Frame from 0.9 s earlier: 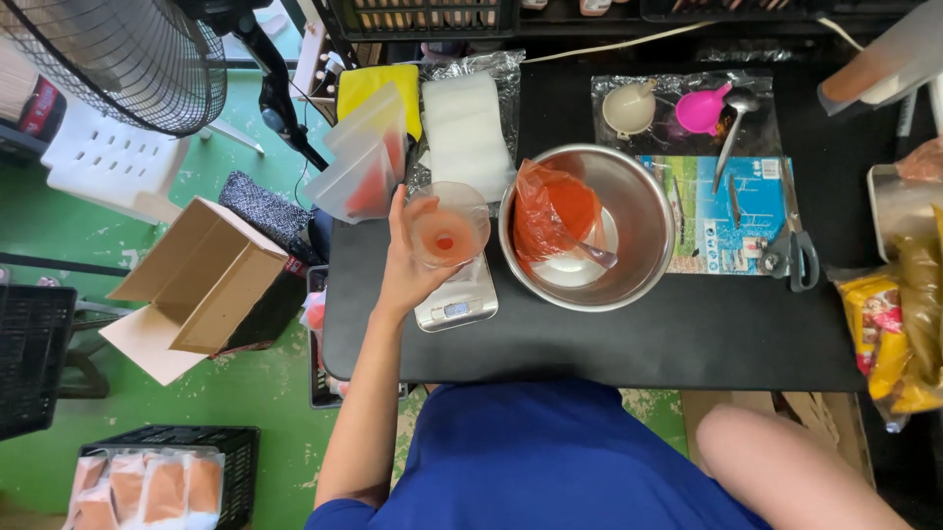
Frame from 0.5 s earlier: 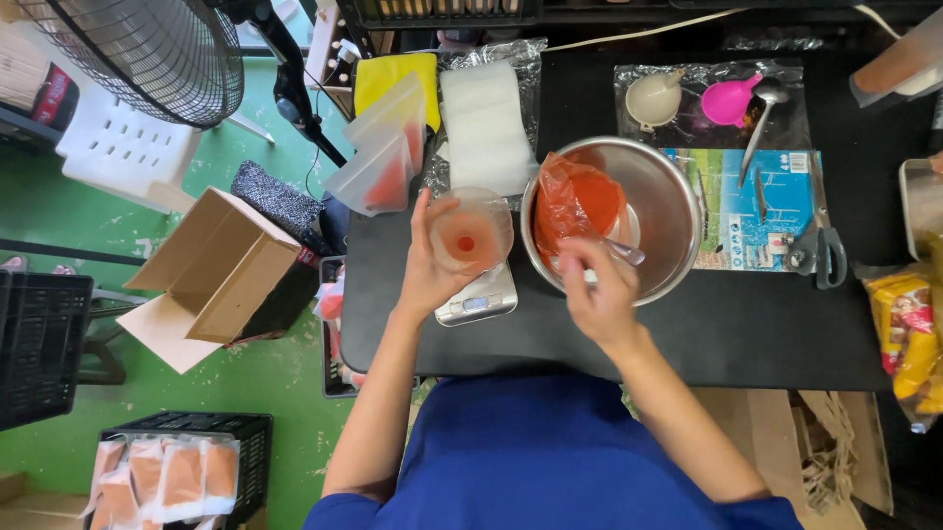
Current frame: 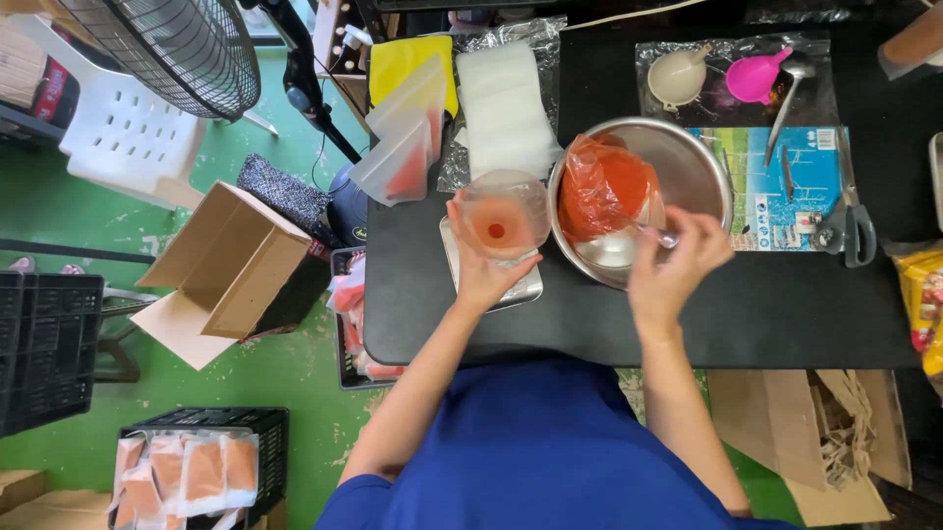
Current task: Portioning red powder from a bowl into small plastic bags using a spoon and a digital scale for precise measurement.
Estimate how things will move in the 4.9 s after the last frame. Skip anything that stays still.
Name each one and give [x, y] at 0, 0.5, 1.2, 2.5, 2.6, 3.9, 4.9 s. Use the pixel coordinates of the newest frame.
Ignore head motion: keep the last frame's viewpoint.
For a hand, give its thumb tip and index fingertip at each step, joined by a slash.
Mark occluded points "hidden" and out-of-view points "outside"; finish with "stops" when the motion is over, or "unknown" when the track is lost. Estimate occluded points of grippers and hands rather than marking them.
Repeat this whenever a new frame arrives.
translucent plastic funnel: [501, 218] [504, 212] [468, 186] [493, 208] stops
long metal spoon: [645, 230] [640, 220] [638, 197] [678, 224] [678, 224] [594, 220] [573, 235]
small clear plastic pouch: hidden hidden [494, 233] [498, 259] stops
left hand: [540, 260]/[443, 200] [526, 250]/[484, 191] [498, 230]/[467, 195] [515, 261]/[419, 178] [514, 261]/[415, 175] [515, 251]/[430, 148] [511, 254]/[431, 153]
right hand: [645, 227]/[661, 218] [633, 225]/[653, 216] [662, 205]/[654, 200] [747, 253]/[725, 242] [752, 255]/[731, 244] [711, 218]/[674, 218] [672, 228]/[634, 231]

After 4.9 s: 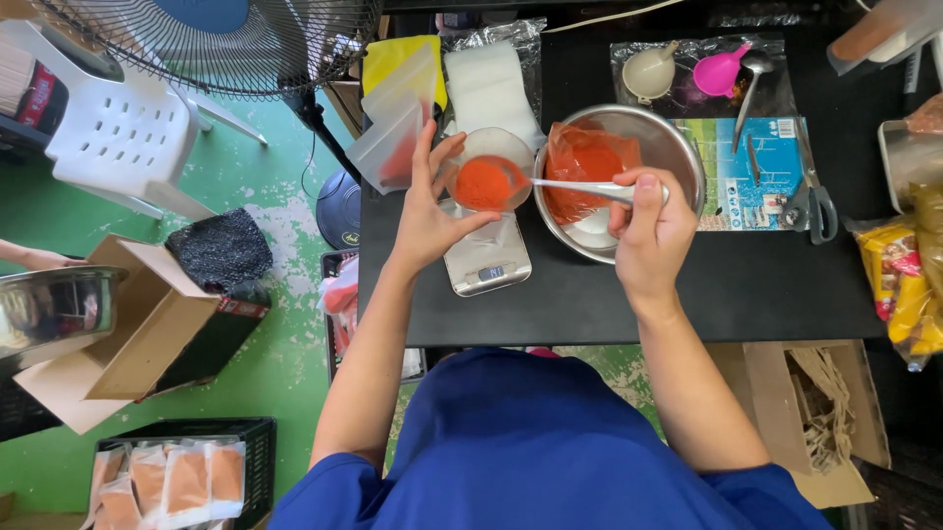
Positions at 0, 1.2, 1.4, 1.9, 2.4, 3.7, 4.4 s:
translucent plastic funnel: [489, 171] [495, 167] [494, 166] [493, 166] [489, 163] [606, 231] [606, 231]
long metal spoon: [560, 184] [571, 177] [570, 172] [571, 175] [644, 159] [637, 210] [637, 210]
small clear plastic pouch: [488, 233] [488, 233] [488, 233] [488, 233] [488, 233] [469, 240] [446, 266]
left hand: [502, 217]/[426, 118] [508, 215]/[434, 112] [507, 214]/[434, 112] [509, 212]/[435, 111] [500, 208]/[430, 114] [455, 202]/[457, 191] [428, 219]/[433, 246]
right hand: [650, 175]/[615, 184] [669, 173]/[632, 179] [679, 170]/[642, 177] [676, 172]/[639, 177] [771, 177]/[739, 182] [450, 199]/[464, 191] [432, 210]/[448, 215]

